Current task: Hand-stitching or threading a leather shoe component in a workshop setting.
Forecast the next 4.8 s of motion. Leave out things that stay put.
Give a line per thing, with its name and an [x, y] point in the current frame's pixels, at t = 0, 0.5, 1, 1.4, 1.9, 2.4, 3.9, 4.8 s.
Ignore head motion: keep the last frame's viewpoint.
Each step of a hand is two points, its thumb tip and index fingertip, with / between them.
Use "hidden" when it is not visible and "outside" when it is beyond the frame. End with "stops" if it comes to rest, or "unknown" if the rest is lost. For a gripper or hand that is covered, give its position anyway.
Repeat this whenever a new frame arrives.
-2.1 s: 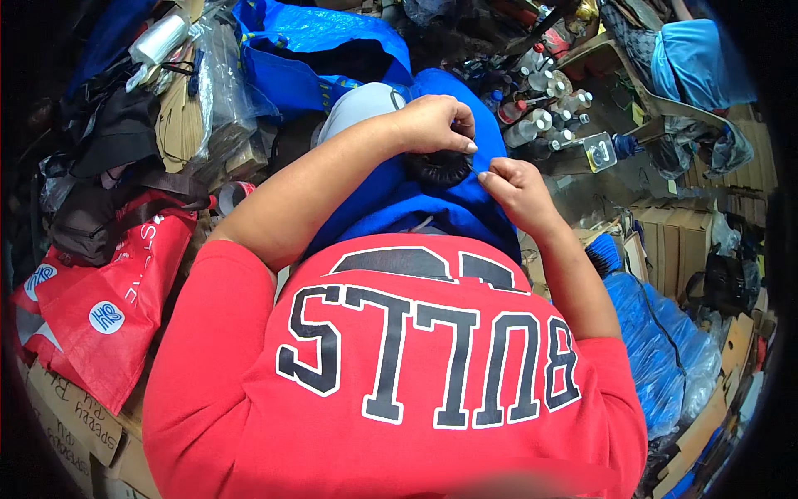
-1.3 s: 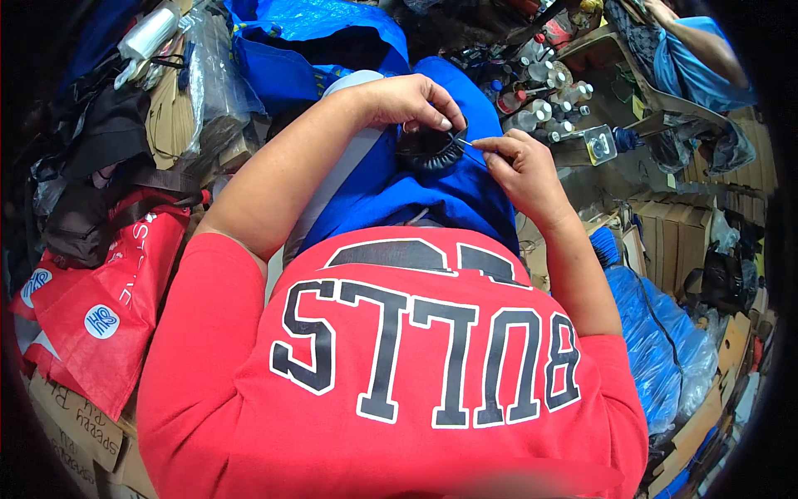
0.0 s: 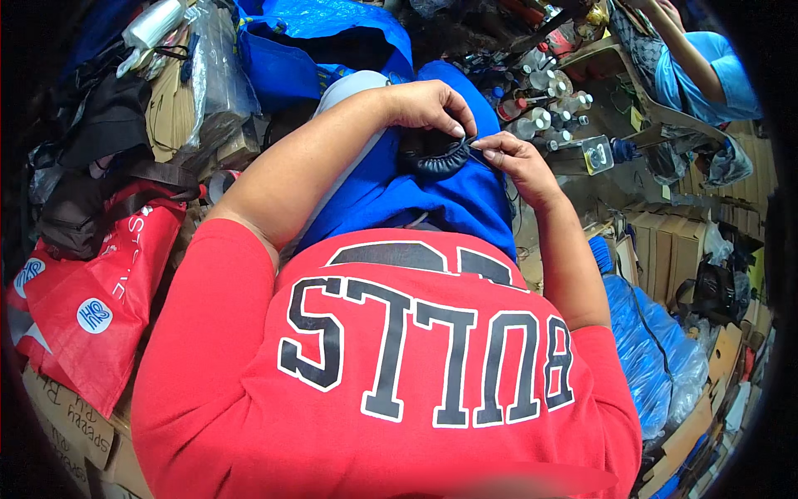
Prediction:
metal sewing needle: [473, 146] [462, 140] [454, 136] [455, 138] [459, 141] [461, 142] [448, 135] hidden
metal sewing needle: hidden hidden hidden [423, 148] [448, 136] [452, 139] [480, 146] hidden
long black thread: hidden hidden [355, 92] [350, 98] [348, 93] [349, 92] [352, 87] [383, 118]
left hand: [461, 138]/[473, 135] [458, 134]/[464, 127] [286, 65]/[287, 57] [401, 142]/[415, 135] [431, 135]/[442, 129] [433, 139]/[445, 135] [437, 134]/[443, 130] [345, 114]/[349, 110]
right hand: [483, 155]/[473, 147] [471, 155]/[469, 141] [476, 162]/[468, 145] [476, 170]/[466, 149] [483, 152]/[469, 144] [481, 154]/[468, 145] [492, 169]/[494, 167] [511, 162]/[510, 158]

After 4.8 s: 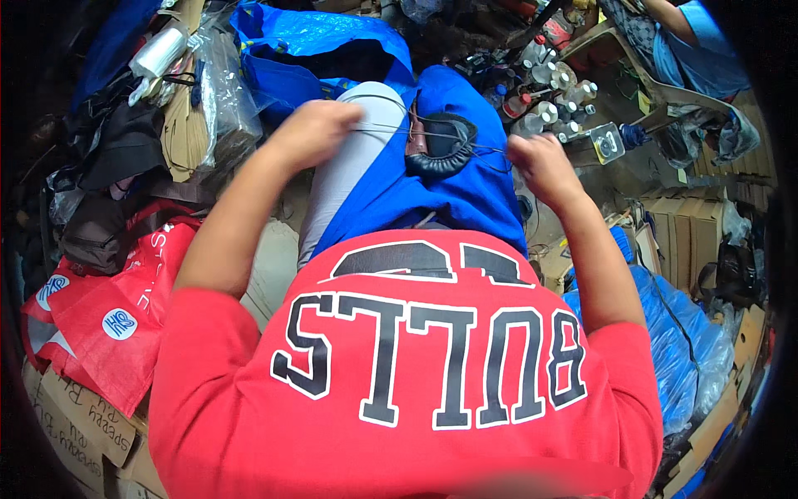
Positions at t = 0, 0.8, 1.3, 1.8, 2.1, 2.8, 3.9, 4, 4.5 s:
long black thread: [387, 126] [491, 145] [474, 144] [326, 103] [486, 136] [470, 136] [341, 111] [346, 108] [488, 143]
left hand: [351, 125]/[354, 121] [213, 105]/[214, 97] [373, 119]/[392, 101] [290, 110]/[291, 120] [437, 129]/[444, 112] [462, 138]/[465, 135] [454, 140]/[458, 132] [450, 135]/[453, 123] [311, 62]/[329, 70]
right hand: [518, 158]/[516, 154] [573, 179]/[568, 170] [537, 181]/[535, 157] [542, 158]/[539, 166] [508, 134]/[503, 127] [477, 147]/[473, 140] [471, 146]/[469, 144] [471, 147]/[472, 146] [659, 187]/[649, 176]

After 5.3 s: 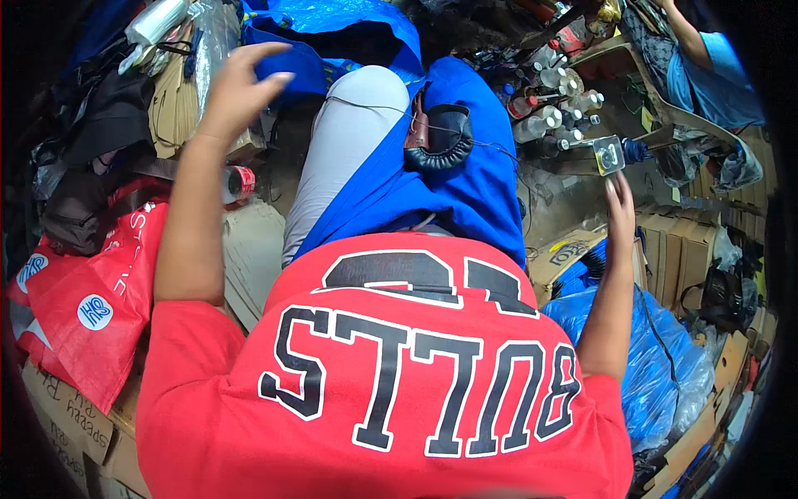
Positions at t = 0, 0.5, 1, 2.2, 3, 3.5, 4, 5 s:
metal sewing needle: hidden hidden [481, 150] [470, 137] [477, 137] [466, 130] stops
long black thread: [372, 105] [343, 116] [353, 107] hidden hidden [440, 115] [346, 100] [350, 92]
left hand: [294, 83]/[297, 57] [423, 159]/[423, 156] [427, 162]/[434, 153] [460, 126]/[470, 124] [465, 129]/[475, 124] [410, 99]/[445, 88] [431, 126]/[436, 121] [440, 128]/[452, 125]
right hand: [605, 182]/[610, 168] [470, 140]/[481, 135] [485, 152]/[509, 165] [489, 148]/[480, 141] [489, 142]/[480, 138] [485, 158]/[477, 139] [486, 156]/[476, 139] [489, 146]/[473, 133]

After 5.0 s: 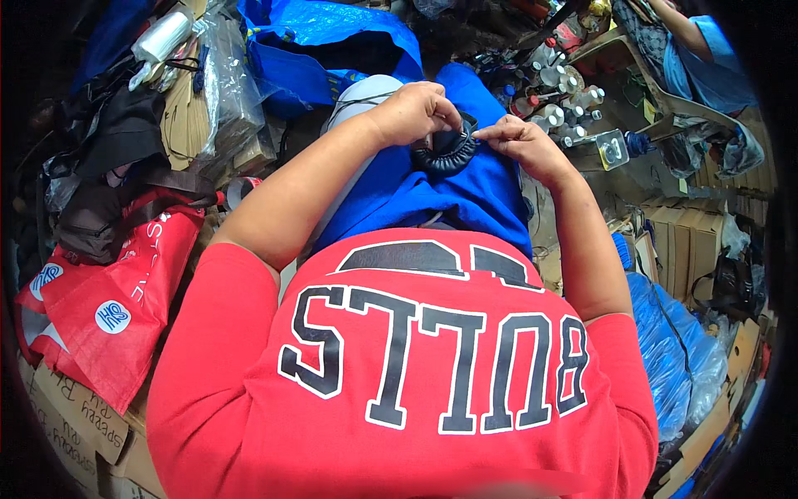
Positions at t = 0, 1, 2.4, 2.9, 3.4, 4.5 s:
metal sewing needle: [470, 135] [453, 132] hidden hidden hidden hidden
metal sewing needle: [461, 131] [485, 140] hidden hidden hidden [481, 134]
long black thread: [358, 101] [360, 101] [462, 136] [494, 138] [322, 123] [361, 93]
left hand: [445, 132]/[456, 129] [443, 133]/[441, 129] [393, 126]/[396, 122] [461, 140]/[465, 160] unknown
right hand: [493, 147]/[477, 136] [497, 148]/[502, 148] [520, 147]/[518, 146] [573, 92]/[554, 103] [632, 257]/[636, 249] [500, 136]/[497, 126]

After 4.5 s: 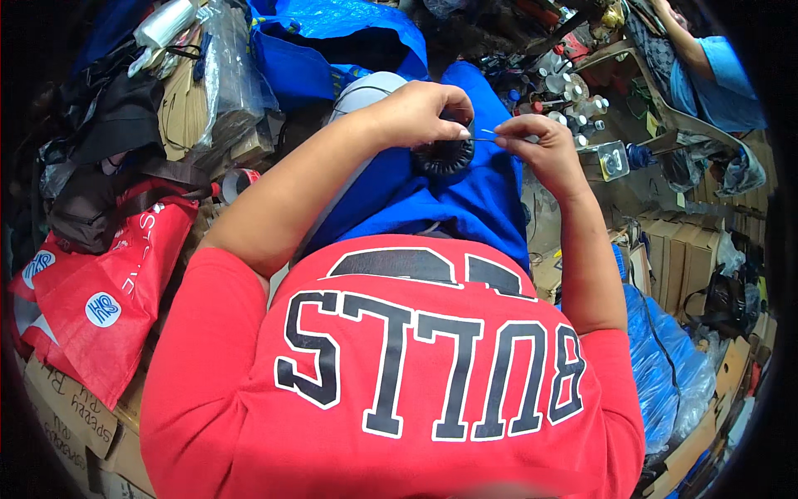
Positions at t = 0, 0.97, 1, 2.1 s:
long black thread: [364, 90] [362, 92] [362, 92] [506, 146]
left hand: [464, 137]/[465, 122] [467, 143]/[477, 141] [466, 144]/[477, 141] [422, 146]/[428, 125]
right hand: [504, 143]/[501, 132] [486, 162]/[483, 150] [486, 163]/[483, 151] [562, 155]/[550, 157]

